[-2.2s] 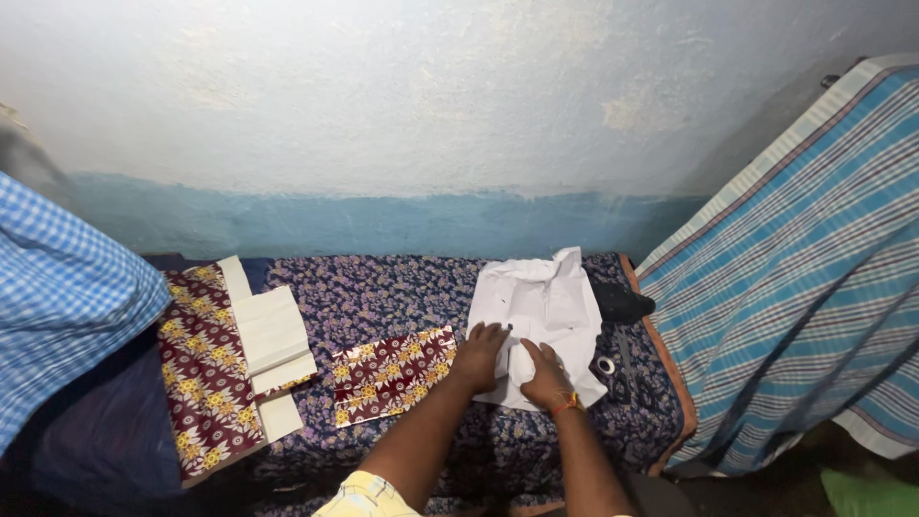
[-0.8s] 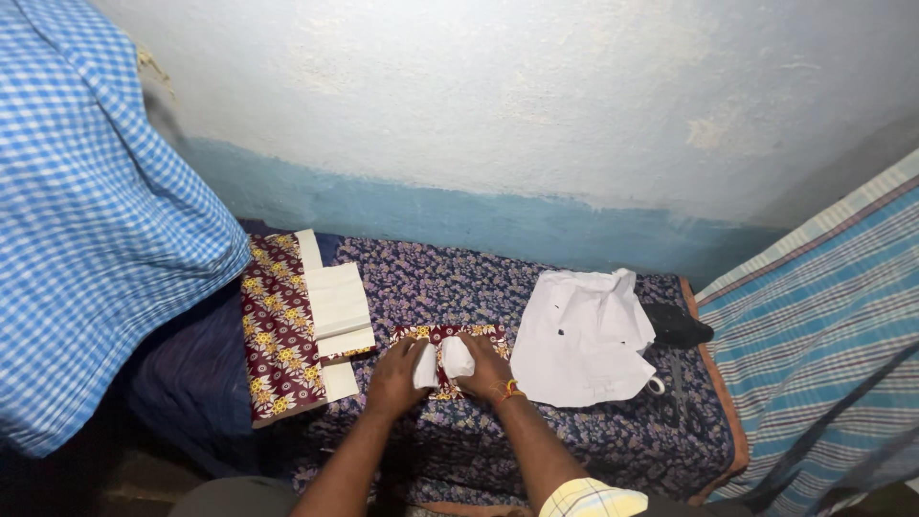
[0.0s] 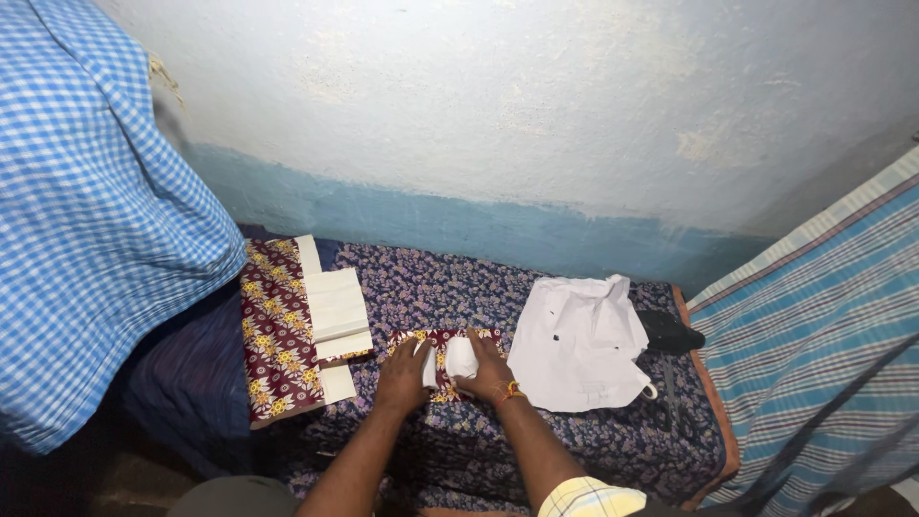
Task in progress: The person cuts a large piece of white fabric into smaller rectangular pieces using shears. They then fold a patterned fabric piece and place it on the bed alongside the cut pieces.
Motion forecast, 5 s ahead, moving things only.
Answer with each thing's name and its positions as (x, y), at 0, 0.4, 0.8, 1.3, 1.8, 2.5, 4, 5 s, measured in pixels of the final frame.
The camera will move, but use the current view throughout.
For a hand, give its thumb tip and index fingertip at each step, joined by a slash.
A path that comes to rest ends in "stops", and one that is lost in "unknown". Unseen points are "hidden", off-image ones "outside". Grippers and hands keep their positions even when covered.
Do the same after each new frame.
large white fabric sheet: (577, 342) (577, 342) (577, 342) (577, 342) (576, 340) (602, 351) (527, 365) (539, 366)
black-handled shears: (672, 404) (672, 404) (672, 404) (672, 404) (672, 404) (672, 404) (673, 396) (649, 416)
left hand: (427, 395)/(427, 340) (433, 401)/(427, 337) (439, 408)/(425, 344) (499, 443)/(504, 404) (499, 456)/(503, 408) (506, 421)/(500, 400) (455, 390)/(450, 392) (452, 361)/(457, 366)
right hand: (456, 385)/(471, 327) (489, 391)/(515, 354) (522, 405)/(538, 388) (521, 416)/(533, 397) (572, 396)/(586, 409) (560, 416)/(571, 417) (662, 412)/(681, 416) (617, 421)/(620, 435)

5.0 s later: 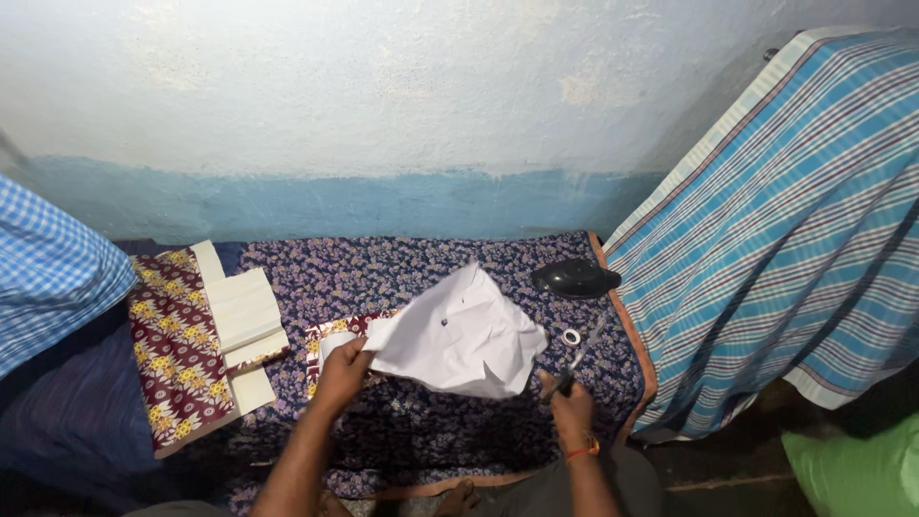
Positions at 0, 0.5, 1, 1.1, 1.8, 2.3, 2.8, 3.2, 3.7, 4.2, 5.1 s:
large white fabric sheet: (459, 337) (448, 371) (452, 378) (460, 378) (498, 341) (499, 338) (475, 316) stops
black-handled shears: (573, 366) (550, 338) (559, 339) (574, 339) (598, 291) (602, 274) (548, 378) (530, 399) (526, 417) (520, 424) (510, 407)
left hand: (373, 349)/(381, 352) (356, 366)/(369, 367) (350, 364)/(362, 367) (353, 362)/(360, 368) (498, 405)/(492, 362) (470, 405)/(481, 378) (468, 381)/(468, 359) (481, 389)/(488, 362) (473, 385)/(477, 376) (477, 387)/(484, 373) (483, 392)/(486, 369)
right hand: (545, 376)/(551, 389) (533, 352)/(523, 358) (531, 371)/(535, 358) (540, 367)/(546, 353) (562, 320)/(571, 310) (582, 282)/(592, 290) (541, 394)/(536, 401) (526, 405)/(517, 423) (533, 430)/(522, 461) (528, 435)/(520, 475) (509, 422)/(509, 451)

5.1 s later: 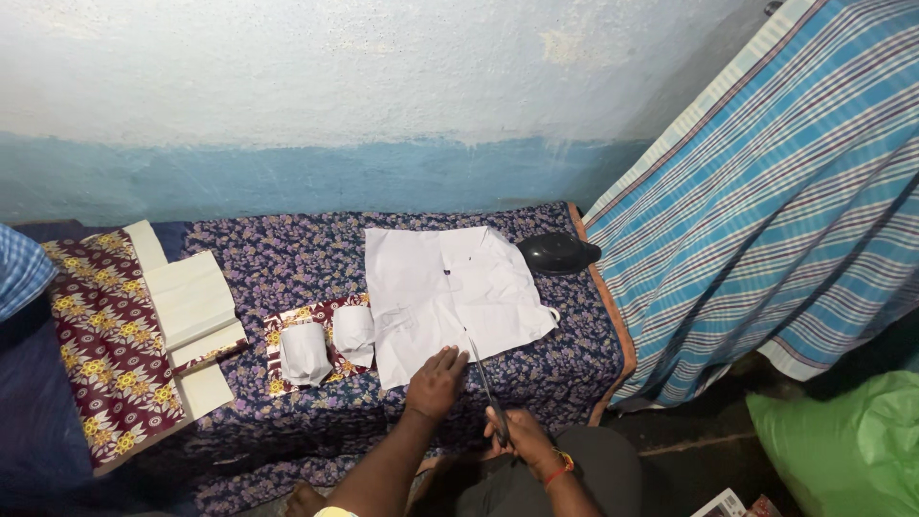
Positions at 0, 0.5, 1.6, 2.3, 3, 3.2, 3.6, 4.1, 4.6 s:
black-handled shears: (490, 393) (487, 390) (484, 385) (480, 381) (479, 374) stops
right hand: (489, 408)/(489, 437) (486, 405)/(486, 432) (481, 397)/(484, 426) (478, 397)/(483, 424) (477, 390)/(482, 419) (477, 388)/(483, 418) (475, 386)/(479, 415) stops

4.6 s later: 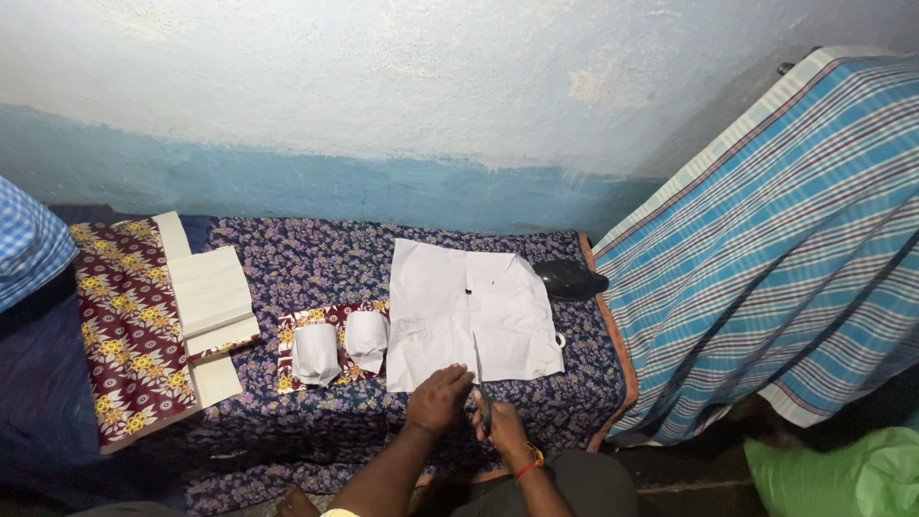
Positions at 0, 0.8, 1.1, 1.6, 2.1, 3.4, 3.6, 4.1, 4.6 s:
black-handled shears: (480, 383) (478, 376) (478, 374) (480, 369) (475, 363) (473, 353) (473, 348) stops
right hand: (478, 391)/(477, 423) (471, 382)/(476, 413) (472, 381)/(475, 412) (472, 376)/(474, 407) (469, 370)/(473, 402) (468, 357)/(472, 388) (469, 354)/(472, 386) stops

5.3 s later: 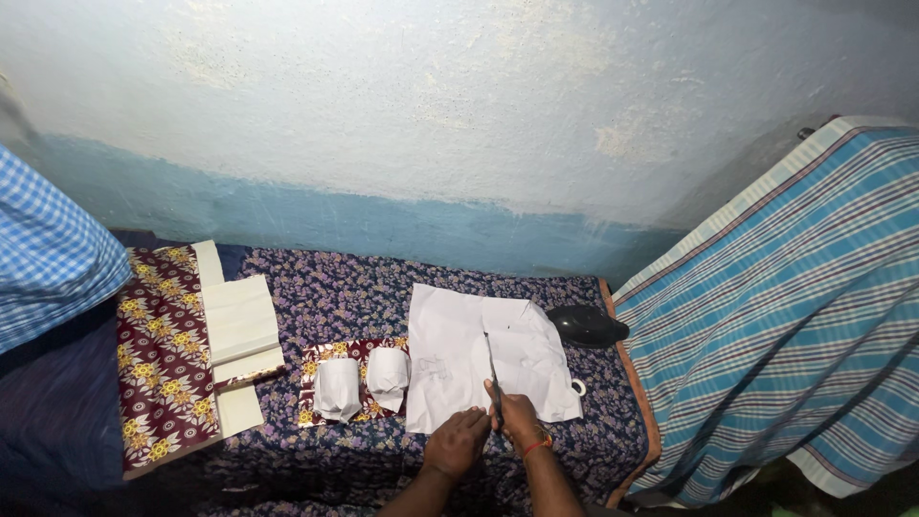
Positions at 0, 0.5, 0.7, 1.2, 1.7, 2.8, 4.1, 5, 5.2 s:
black-handled shears: (494, 379) (492, 377) (493, 372) (492, 368) (492, 363) (490, 358) (484, 349) stops
right hand: (487, 381)/(493, 414) (485, 378)/(492, 409) (487, 375)/(491, 406) (484, 371)/(487, 401) (483, 370)/(488, 398) (480, 365)/(486, 393) (477, 359)/(487, 385) stops

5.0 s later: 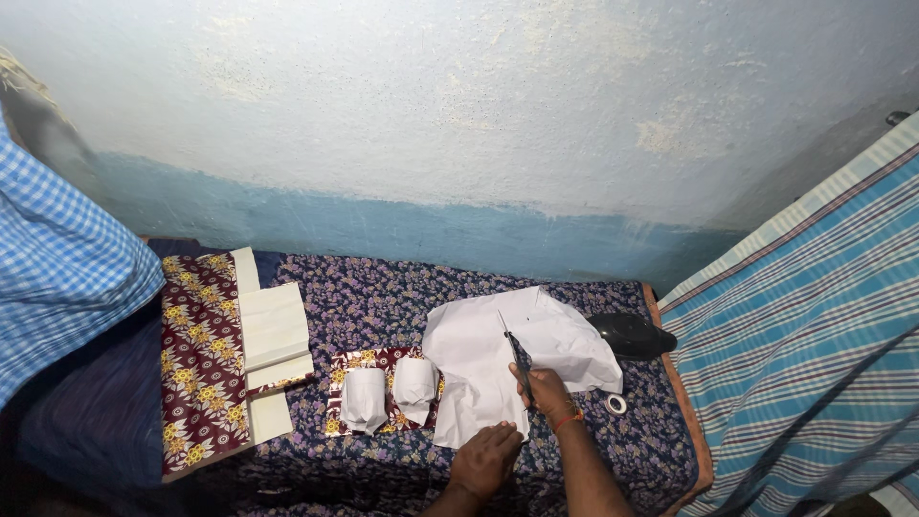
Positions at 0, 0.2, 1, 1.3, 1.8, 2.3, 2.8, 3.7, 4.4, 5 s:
black-handled shears: (517, 352) (520, 351) (527, 373) (526, 371) (523, 365) (522, 364) (523, 365) (521, 366) (519, 358) (520, 355)
left hand: (514, 449)/(517, 434) (515, 448)/(517, 436) (507, 409)/(495, 377) stops
right hand: (511, 367)/(521, 392) (513, 366)/(522, 391) (520, 383)/(526, 416) (519, 379)/(522, 414) (516, 370)/(518, 405) (515, 369)/(517, 403) (516, 369)/(517, 404) (511, 370)/(515, 402) (511, 362)/(514, 395) (511, 358)/(513, 392)

